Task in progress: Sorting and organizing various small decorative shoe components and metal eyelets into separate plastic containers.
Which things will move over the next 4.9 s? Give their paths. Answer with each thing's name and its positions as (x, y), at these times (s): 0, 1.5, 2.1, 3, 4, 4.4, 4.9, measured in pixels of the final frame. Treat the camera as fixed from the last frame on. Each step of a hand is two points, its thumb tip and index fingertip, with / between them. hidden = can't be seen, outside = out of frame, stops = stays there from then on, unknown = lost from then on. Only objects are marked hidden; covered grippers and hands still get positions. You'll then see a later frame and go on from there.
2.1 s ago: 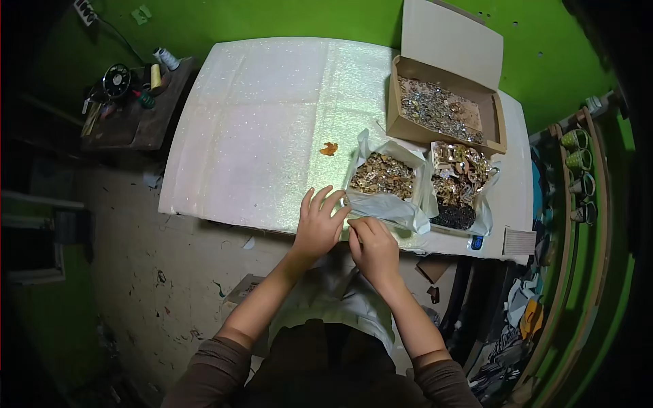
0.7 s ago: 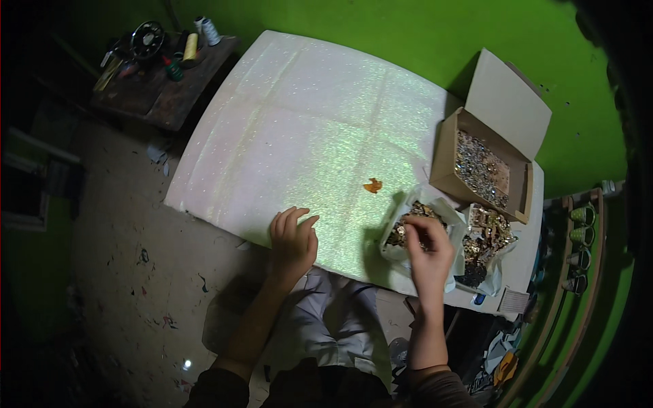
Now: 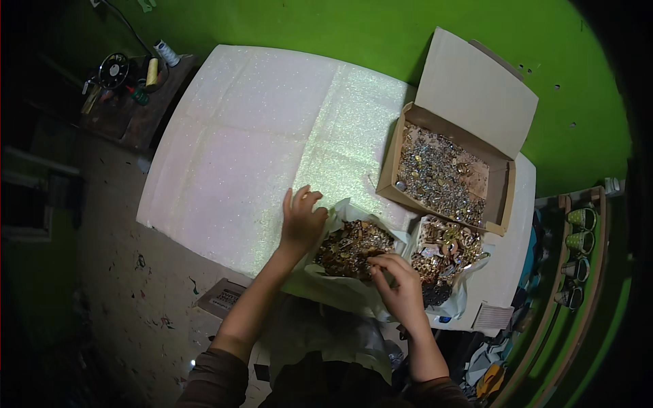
small lined plastic container of gold eyelets: (353, 251) (354, 265) (352, 263) (317, 261) stops
left hand: (325, 214)/(322, 213) (312, 263)/(312, 258) (335, 256)/(348, 228) (303, 218)/(321, 194) (306, 222)/(325, 211) (354, 203)/(369, 189) (363, 210)/(386, 191)
right hand: (375, 269)/(374, 259) (400, 261)/(395, 240) (391, 251)/(387, 238) (367, 226)/(368, 217) (380, 250)/(380, 244) (386, 222)/(392, 213) (388, 209)/(396, 207)

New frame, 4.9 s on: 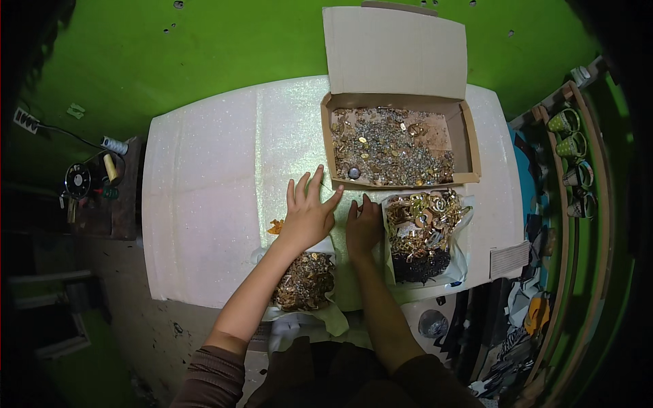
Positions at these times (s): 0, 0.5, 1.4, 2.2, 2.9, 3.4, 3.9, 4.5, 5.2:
small lined plastic container of gold eyelets: (303, 280) (303, 280) (303, 280) (303, 280) (322, 240) stops
plastic container of gold ornaments and black pieces: (423, 236) (423, 236) (423, 236) (423, 236) (423, 236) (423, 236) (404, 241) (411, 262) (416, 265)
left hand: (328, 216)/(342, 190) (283, 219)/(298, 196) (288, 204)/(296, 191) (260, 250)/(264, 235) (280, 235)/(278, 239) (369, 286)/(372, 267) (375, 296)/(376, 289) (398, 315)/(397, 312) (404, 318)/(400, 319)
right hand: (355, 202)/(363, 196) (338, 239)/(340, 235) (321, 183)/(324, 182) (337, 246)/(338, 238) (379, 222)/(382, 216) (458, 249)/(460, 245) (425, 274)/(430, 269) (443, 285)/(444, 274) (438, 219)/(431, 212)

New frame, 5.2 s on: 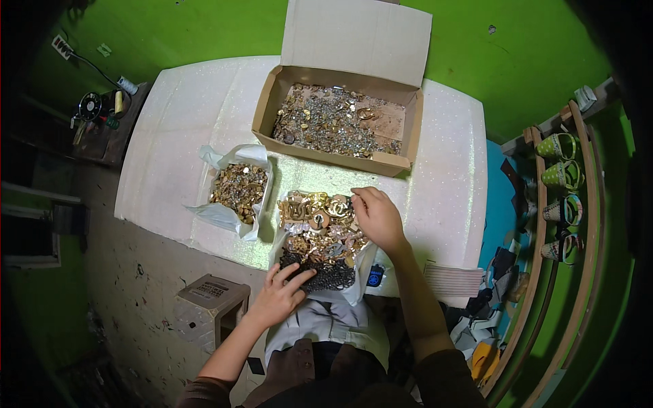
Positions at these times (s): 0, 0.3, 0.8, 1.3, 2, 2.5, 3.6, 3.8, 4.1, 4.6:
plastic container of gold ornaments and black pieces: (320, 241) (318, 243) (323, 253) (322, 250) (322, 253) (325, 254) (324, 257) (325, 254) stops
left hand: (302, 297)/(298, 297) (309, 290)/(308, 280) (332, 219)/(325, 208) (321, 221)/(317, 204) (313, 208)/(311, 193) (318, 204)/(318, 194) (316, 208)/(313, 197) (309, 210)/(311, 203) (285, 204)/(287, 196) (227, 195)/(230, 187)
right hand: (357, 199)/(355, 193) (351, 209)/(349, 209) (363, 212)/(361, 207) (349, 195)/(340, 186) (332, 190)/(329, 185) (372, 194)/(371, 187) (358, 194)/(355, 189) (365, 195)/(362, 192) (325, 184)/(323, 181) (242, 173)/(235, 168)

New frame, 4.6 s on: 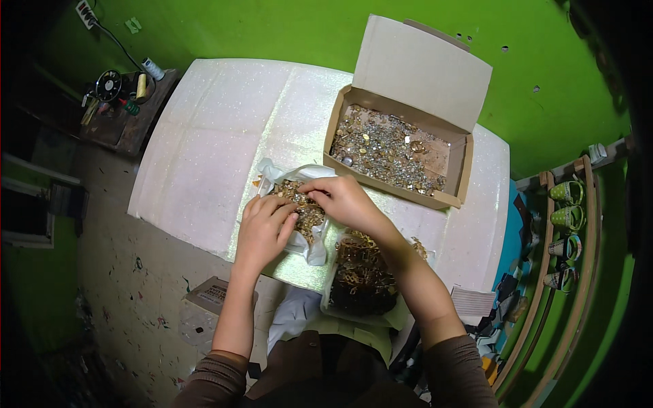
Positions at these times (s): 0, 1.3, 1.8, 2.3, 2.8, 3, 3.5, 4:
small lined plastic container of gold eyelets: (297, 208) (297, 208) (297, 208) (297, 208) (295, 208) (301, 207) (317, 208) (328, 222)
plastic container of gold ornaments and black pieces: (367, 273) (372, 265) (392, 229) (396, 232) stops
left hand: (292, 216)/(294, 207) (340, 300)/(357, 272) (356, 264)/(374, 229) (323, 239)/(323, 211) (257, 205)/(256, 186) (270, 201)/(266, 190) (288, 204)/(282, 192) (349, 199)/(350, 175)
right hand: (311, 195)/(303, 188) (392, 284)/(393, 263) (408, 243)/(410, 221) (384, 249)/(386, 226) (328, 230)/(327, 227) (336, 230)/(337, 227) (356, 240)/(348, 233) (442, 229)/(440, 213)

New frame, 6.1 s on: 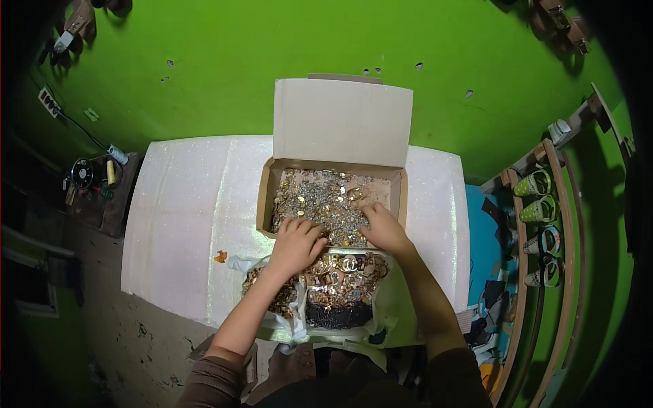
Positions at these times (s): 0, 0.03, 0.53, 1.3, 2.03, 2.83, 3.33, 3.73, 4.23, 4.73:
handful of small metal eyelets and studs: hidden hidden hidden hidden (294, 243) (287, 247) (289, 244) (287, 244) (283, 255) (256, 261)
left hand: (323, 240)/(320, 227) (321, 238)/(319, 226) (311, 220)/(309, 214) (310, 223)/(311, 218) (288, 220)/(303, 216) (281, 227)/(297, 221) (284, 225)/(299, 218) (283, 225)/(298, 217) (274, 236)/(288, 231) (249, 246)/(265, 235)
right hand: (365, 222)/(365, 208) (362, 224)/(361, 209) (328, 239)/(331, 218) (329, 244)/(326, 229) (295, 238)/(287, 232) (329, 232)/(326, 201) (325, 245)/(323, 226) (322, 228)/(320, 221) (289, 248)/(276, 240) (296, 262)/(293, 254)

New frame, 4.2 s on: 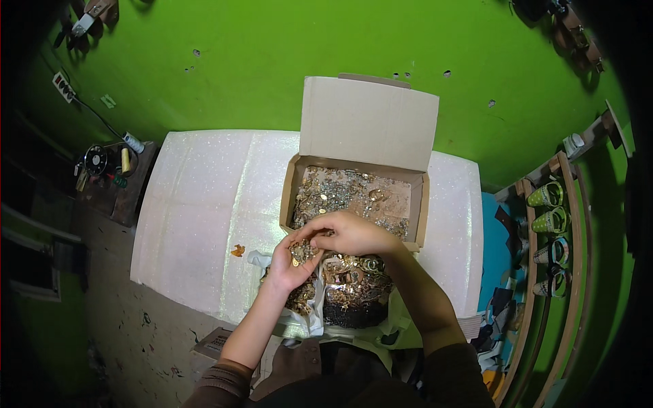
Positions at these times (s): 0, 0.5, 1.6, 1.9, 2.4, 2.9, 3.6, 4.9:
handful of small metal eyelets and studs: (302, 252) (274, 257) (262, 275) (261, 277) (259, 280) (262, 282) stops
left hand: (294, 233)/(309, 229) (269, 242)/(285, 232) (256, 258)/(276, 248) (254, 261)/(273, 249) (257, 266)/(277, 253) (260, 265)/(278, 258) (258, 263)/(278, 254) (263, 262)/(284, 253)
right hand: (313, 246)/(299, 237) (317, 260)/(315, 252) (284, 288)/(285, 281) (283, 288)/(284, 277) (262, 286)/(266, 282) (263, 281)/(265, 273) (284, 277)/(281, 274) (271, 282)/(274, 277)

